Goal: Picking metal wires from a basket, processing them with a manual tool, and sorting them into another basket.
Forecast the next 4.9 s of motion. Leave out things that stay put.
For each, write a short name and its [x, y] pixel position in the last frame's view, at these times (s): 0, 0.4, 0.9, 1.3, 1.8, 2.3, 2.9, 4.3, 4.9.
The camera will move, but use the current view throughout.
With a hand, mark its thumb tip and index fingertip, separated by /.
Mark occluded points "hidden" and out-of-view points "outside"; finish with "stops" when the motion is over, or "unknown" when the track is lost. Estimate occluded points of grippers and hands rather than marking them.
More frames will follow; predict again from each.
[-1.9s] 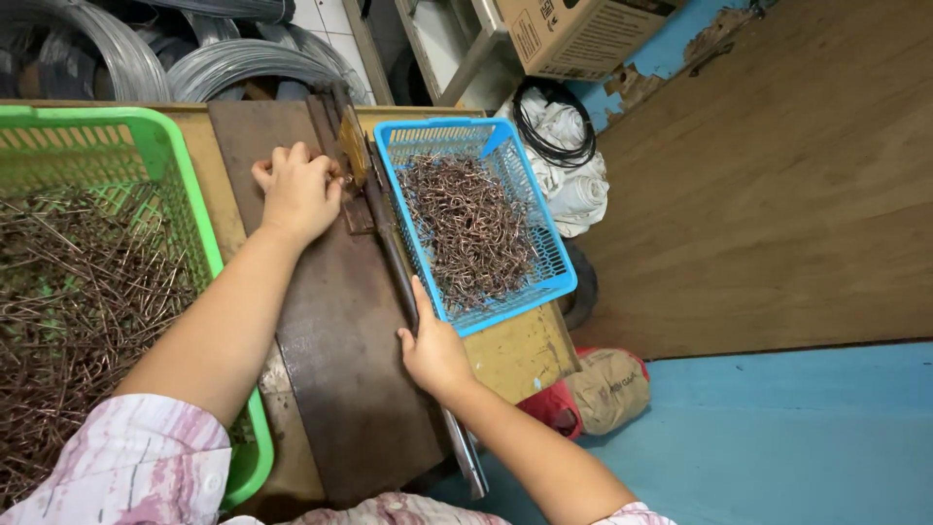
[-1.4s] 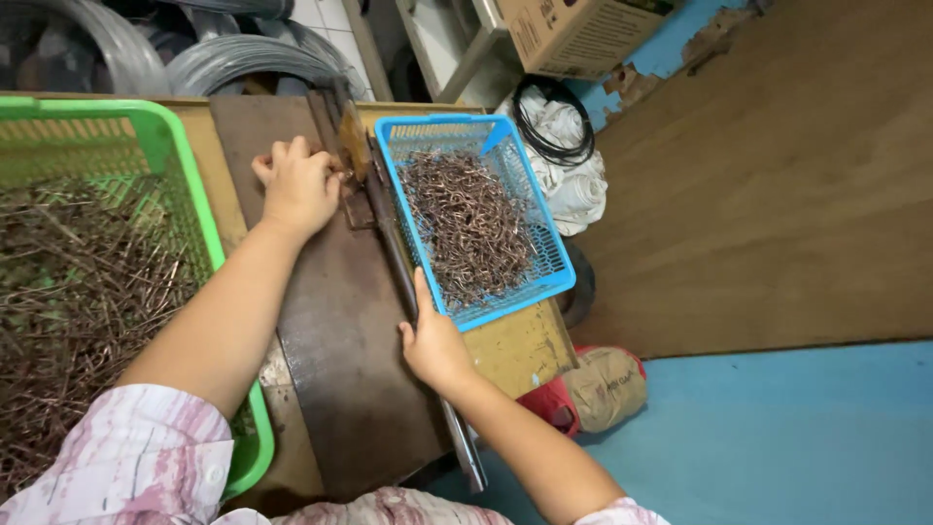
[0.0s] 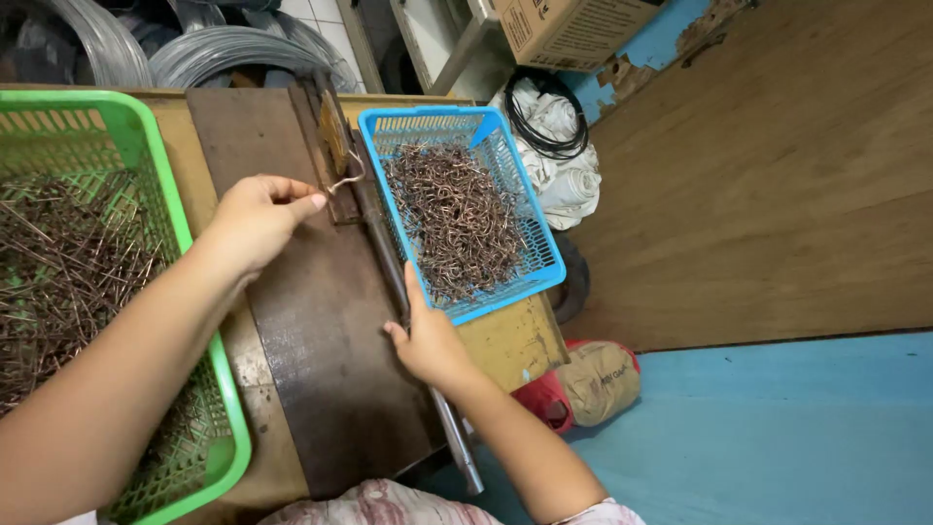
small bunch of copper wires: [350, 178] [381, 173] [370, 211] hidden hidden hidden hidden hidden hidden
left hand: [322, 202]/[319, 199] [355, 206]/[353, 187] [353, 202]/[354, 191] [333, 238]/[243, 125] [158, 306]/[9, 251] [179, 308]/[64, 255] [143, 293]/[99, 268] [85, 259]/[88, 261] [78, 264]/[92, 243]
right hand: [389, 329]/[410, 265] [386, 327]/[406, 271] [383, 325]/[411, 270] [382, 324]/[411, 270] [385, 324]/[409, 268] [392, 315]/[410, 267] stops

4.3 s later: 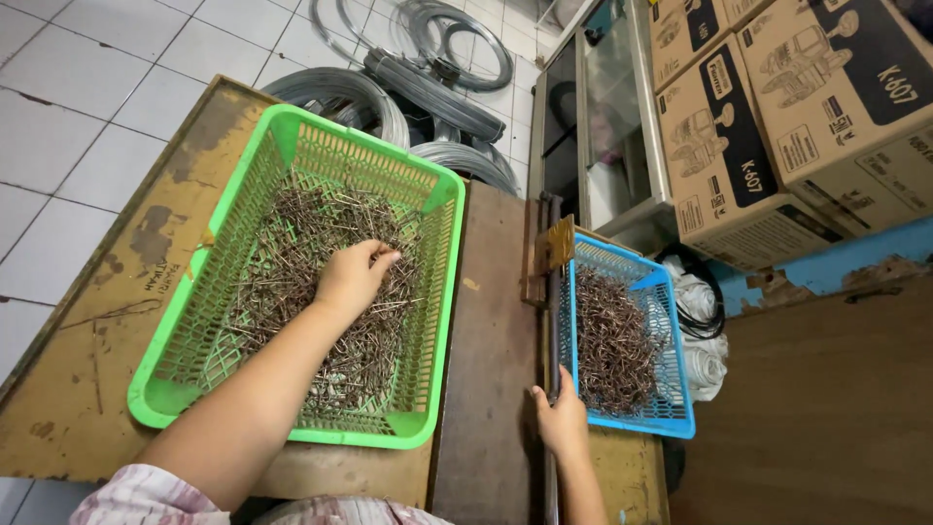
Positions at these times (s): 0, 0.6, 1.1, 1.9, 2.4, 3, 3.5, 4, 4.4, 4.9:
metal press lever: [554, 365] [554, 365] [554, 363] [550, 361] [595, 366] [609, 364] [586, 364] [567, 362] stops
small bunch of copper wires: [394, 251] [399, 249] [408, 258] [455, 235] [506, 252] [517, 260] [531, 263] stops
left hand: [399, 254]/[390, 257] [398, 256]/[404, 248] [407, 257]/[400, 259] [438, 259]/[438, 240] [489, 257]/[493, 252] [502, 260]/[508, 255] [521, 268]/[529, 262] stops
right hand: [537, 388]/[559, 367] [536, 390]/[557, 367] [536, 388]/[557, 367] [530, 393]/[559, 350] [570, 380]/[601, 324] [589, 378]/[612, 326] [570, 385]/[595, 337] [552, 392]/[573, 348] stops

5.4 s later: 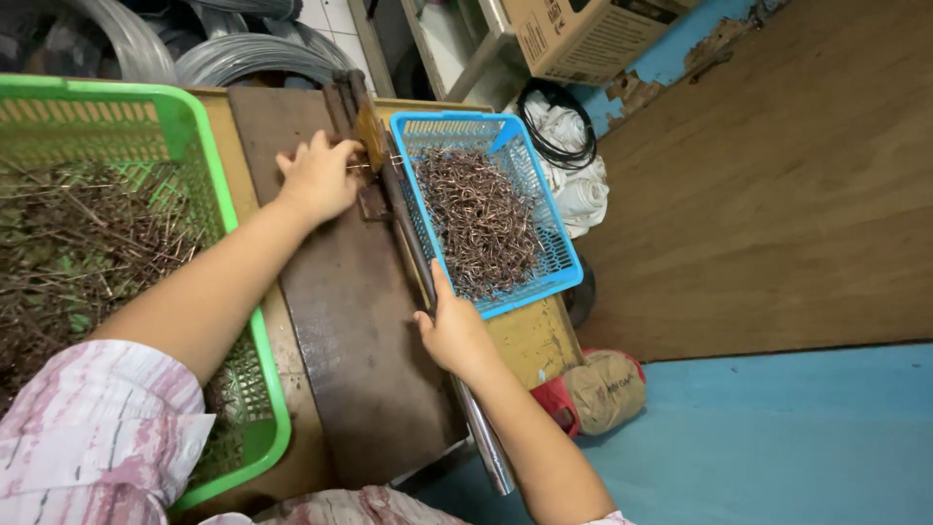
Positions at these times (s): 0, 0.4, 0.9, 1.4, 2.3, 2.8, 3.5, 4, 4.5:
left hand: [352, 180]/[359, 152] [398, 188]/[387, 127] [488, 244]/[490, 210] [494, 245]/[479, 214] [497, 250]/[483, 226] stops
right hand: [418, 317]/[435, 263] [417, 317]/[435, 268] [415, 315]/[432, 290] [413, 321]/[431, 280] [423, 315]/[436, 296] stops

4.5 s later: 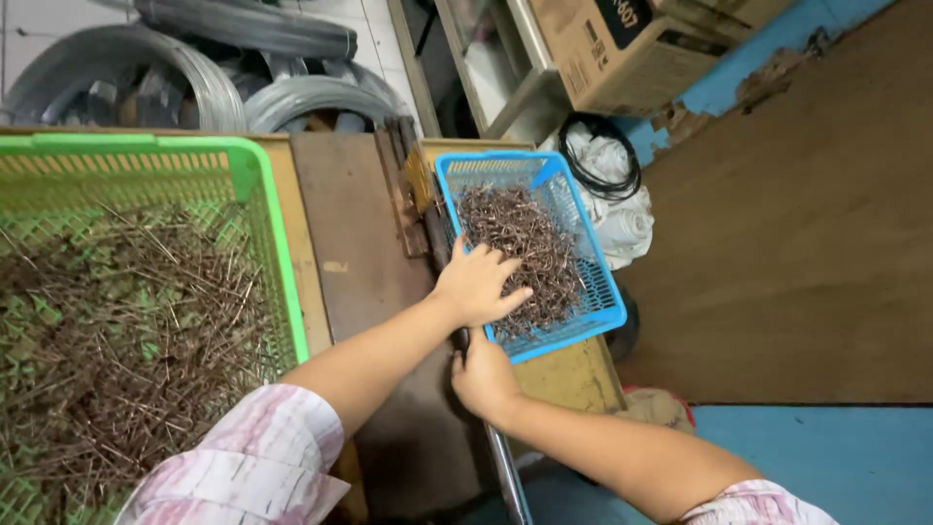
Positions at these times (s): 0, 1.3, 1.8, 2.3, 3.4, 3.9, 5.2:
metal press lever: [458, 324] [456, 324] [454, 326] [456, 331] [459, 331] [480, 325] [454, 322]
small bunch of copper wires: [413, 210] [413, 210] [411, 213] [410, 215] [408, 217] [423, 236] [517, 224]
left hand: [530, 292]/[518, 265] [524, 302]/[516, 272] [412, 236]/[394, 201] [393, 214]/[392, 209] [391, 218]/[391, 215] [395, 256]/[395, 248] [449, 235]/[367, 127]
right hand: [459, 354]/[465, 335] [457, 361]/[467, 354] [454, 359]/[466, 315] [453, 364]/[461, 306] [451, 371]/[469, 307] [467, 361]/[490, 290] [446, 361]/[469, 308]

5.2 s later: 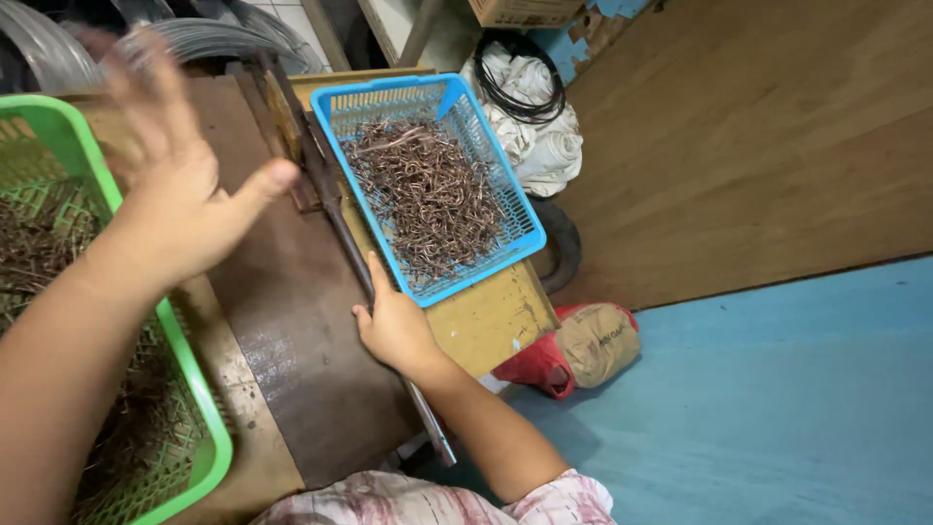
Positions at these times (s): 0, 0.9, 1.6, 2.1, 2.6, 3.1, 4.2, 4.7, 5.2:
small bunch of copper wires: hidden hidden hidden hidden hidden hidden [13, 274] [42, 285] [43, 273]
left hand: [303, 168]/[150, 40] [104, 306]/outside [69, 347]/[42, 280] [49, 338]/[58, 309] [26, 345]/[32, 300] outside [20, 283]/outside [76, 305]/[61, 288] [46, 315]/[44, 270]
right hand: [358, 310]/[375, 251] [360, 305]/[373, 253] [368, 292]/[375, 256] stops

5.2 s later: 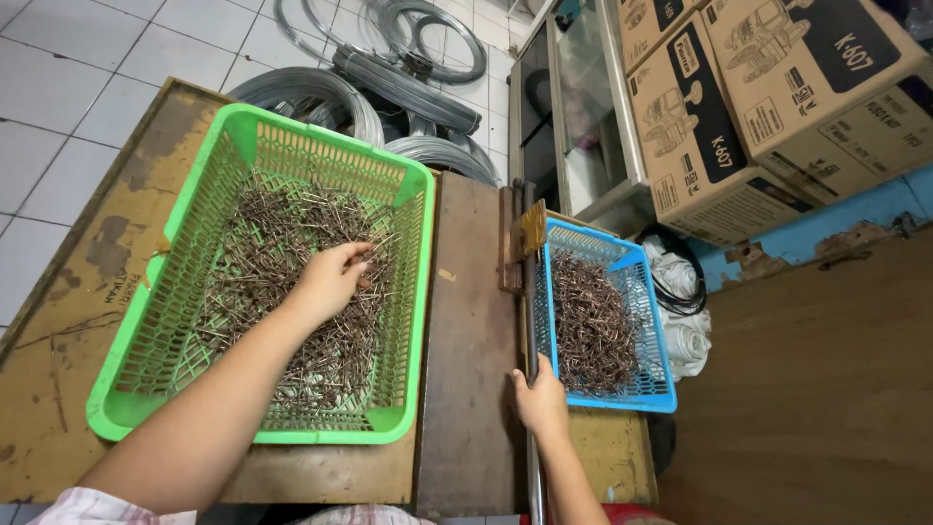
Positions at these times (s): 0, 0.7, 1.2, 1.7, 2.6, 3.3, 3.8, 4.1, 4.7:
left hand: [363, 271]/[372, 247] [380, 259]/[372, 262] [374, 280]/[382, 260] [386, 276]/[380, 255] [372, 286]/[374, 274] [375, 285]/[392, 273] [383, 283]/[392, 273] [383, 287]/[389, 270] [312, 309]/[328, 304]

